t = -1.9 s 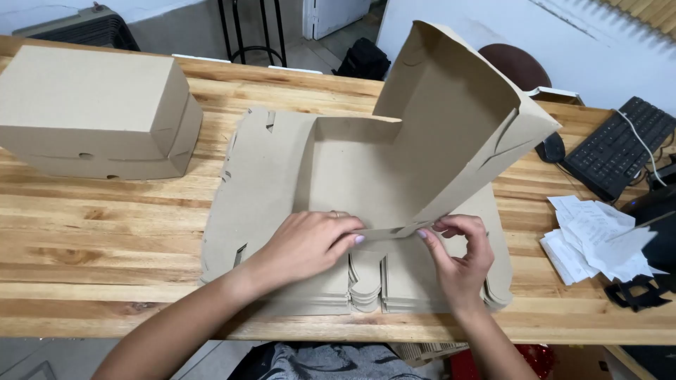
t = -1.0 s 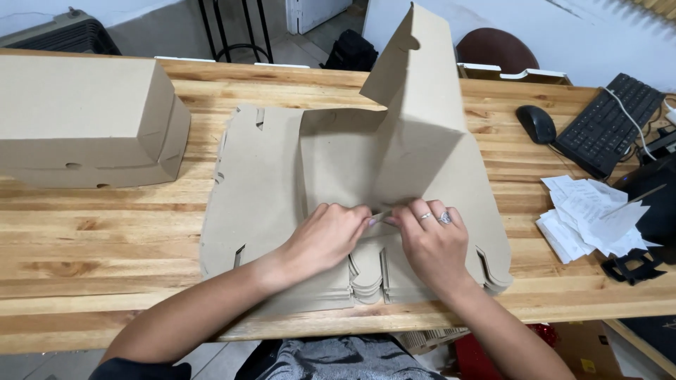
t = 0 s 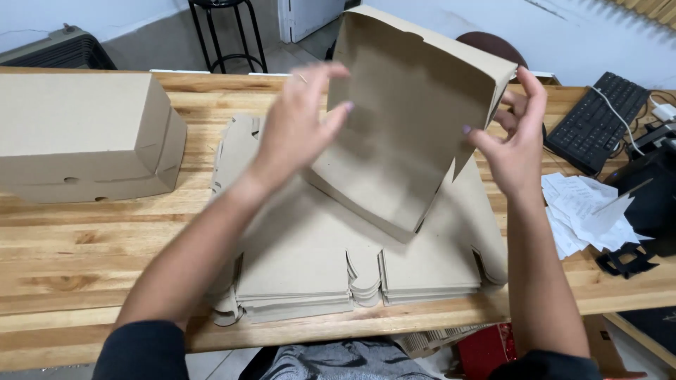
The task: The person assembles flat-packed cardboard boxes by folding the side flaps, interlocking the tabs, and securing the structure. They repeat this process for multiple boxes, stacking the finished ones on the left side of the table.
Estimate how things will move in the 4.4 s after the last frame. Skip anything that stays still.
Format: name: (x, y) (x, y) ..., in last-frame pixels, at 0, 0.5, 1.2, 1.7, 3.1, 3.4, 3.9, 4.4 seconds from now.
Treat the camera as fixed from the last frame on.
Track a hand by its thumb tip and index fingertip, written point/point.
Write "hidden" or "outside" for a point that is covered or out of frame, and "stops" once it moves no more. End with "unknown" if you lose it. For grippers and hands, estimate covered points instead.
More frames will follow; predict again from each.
brown cardboard box with lid: (407, 127) (365, 163) (350, 186) (356, 187) (121, 63) (35, 72) (43, 81) (43, 81)
die-cut cardboard box blank: (343, 227) (343, 227) (343, 227) (343, 227) (343, 227) (343, 227) (343, 227) (342, 196)
left hand: (347, 108)/(346, 76) (276, 161)/(317, 110) (290, 165)/(305, 168) (337, 141)/(334, 138) outside outside outside (225, 237)/(202, 215)
right hand: (469, 129)/(520, 70) (458, 166)/(460, 126) (451, 203)/(418, 201) (376, 142)/(376, 137) (176, 68)/(187, 40) (34, 49)/(92, 39) (163, 115)/(185, 78) (283, 301)/(280, 233)

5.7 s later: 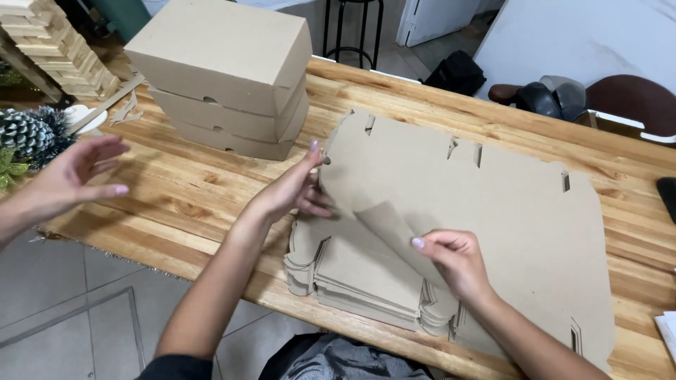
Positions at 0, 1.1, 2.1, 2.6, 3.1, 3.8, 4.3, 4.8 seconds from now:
die-cut cardboard box blank: (465, 222) (459, 220) (448, 225) (449, 227) (454, 223) (457, 218) (449, 214) (451, 218)
left hand: (313, 143)/(329, 155) (393, 148)/(370, 96) (360, 127)/(377, 91) (347, 145)/(371, 136) (380, 135)/(396, 104) (425, 133)/(430, 134) (421, 149)/(431, 143) (439, 174)/(441, 149)
right hand: (415, 244)/(413, 247) (592, 202)/(621, 169) (593, 214)/(598, 172) (597, 241)/(570, 215) (587, 196)/(571, 199) (529, 179)/(551, 128) (529, 184)/(510, 161) (507, 182)/(492, 168)

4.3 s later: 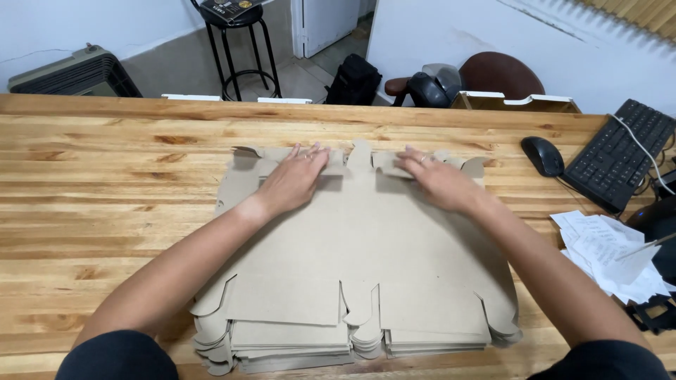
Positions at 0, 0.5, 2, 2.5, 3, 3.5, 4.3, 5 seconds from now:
die-cut cardboard box blank: (359, 232) (360, 237) (366, 245) (357, 237) (358, 237) (365, 230) stops
left hand: (315, 175)/(325, 167) (338, 197)/(336, 170) (319, 290)/(327, 229) (299, 314)/(311, 297) (315, 268)/(313, 253) (316, 255)/(313, 249) (336, 304)/(360, 268) (372, 285)/(387, 266)
right hand: (421, 182)/(399, 165) (397, 191)/(385, 177) (369, 167)/(364, 165) (368, 166)/(354, 159) (392, 367)/(387, 295) (410, 335)/(397, 287) (373, 288)/(364, 242) (393, 242)/(380, 254)

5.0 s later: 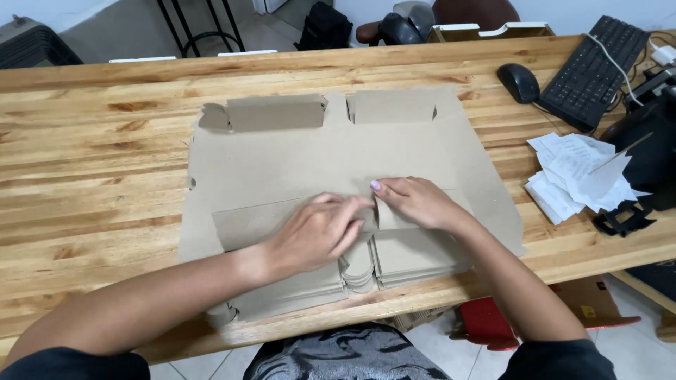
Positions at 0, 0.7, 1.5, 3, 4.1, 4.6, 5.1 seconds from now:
die-cut cardboard box blank: (346, 169) (350, 175) (346, 173) (333, 177) (342, 174) (340, 181) (342, 181)
left hand: (358, 224)/(371, 204) (370, 241)/(391, 217) (353, 214)/(374, 203) (330, 207)/(341, 174) (235, 245)/(218, 221) (214, 264)/(195, 228) (210, 247)/(214, 240)
right hand: (374, 180)/(364, 196) (434, 195)/(411, 190) (504, 215)/(498, 208) (335, 238)/(336, 164) (334, 228)/(308, 207) (321, 239)/(309, 216) (310, 212)/(306, 213)

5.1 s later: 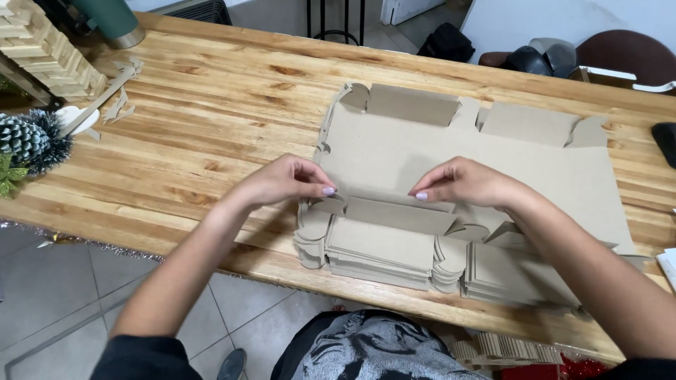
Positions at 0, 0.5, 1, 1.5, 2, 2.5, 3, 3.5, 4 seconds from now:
left hand: (331, 193)/(334, 189) (325, 220)/(314, 198) (349, 191)/(340, 196) (346, 202)/(341, 203) (360, 211)/(354, 212) (364, 107)/(365, 98) (348, 114)/(353, 100) (360, 102)/(363, 99) (379, 110)/(383, 115)
right hand: (420, 195)/(414, 196) (395, 256)/(395, 208) (397, 207)/(388, 173) (396, 209)/(393, 191) (395, 216)/(394, 193) (405, 146)/(399, 129) (405, 131)/(397, 122) (406, 123)/(401, 119) (406, 119)/(411, 108)

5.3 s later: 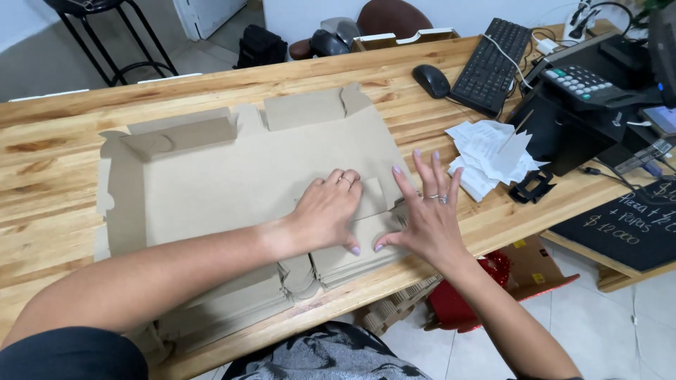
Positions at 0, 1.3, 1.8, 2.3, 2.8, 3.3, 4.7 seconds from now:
left hand: (356, 251)/(358, 192) (348, 260)/(369, 177) (346, 255)/(372, 182) (347, 258)/(371, 186) (335, 187)/(329, 135) (310, 114)/(314, 96) (320, 123)/(326, 117)
right hand: (372, 250)/(392, 166) (400, 196)/(403, 169) (400, 196)/(406, 161) (374, 204)/(376, 180) (391, 117)/(400, 96) (366, 99)/(365, 86) (348, 112)/(345, 119)

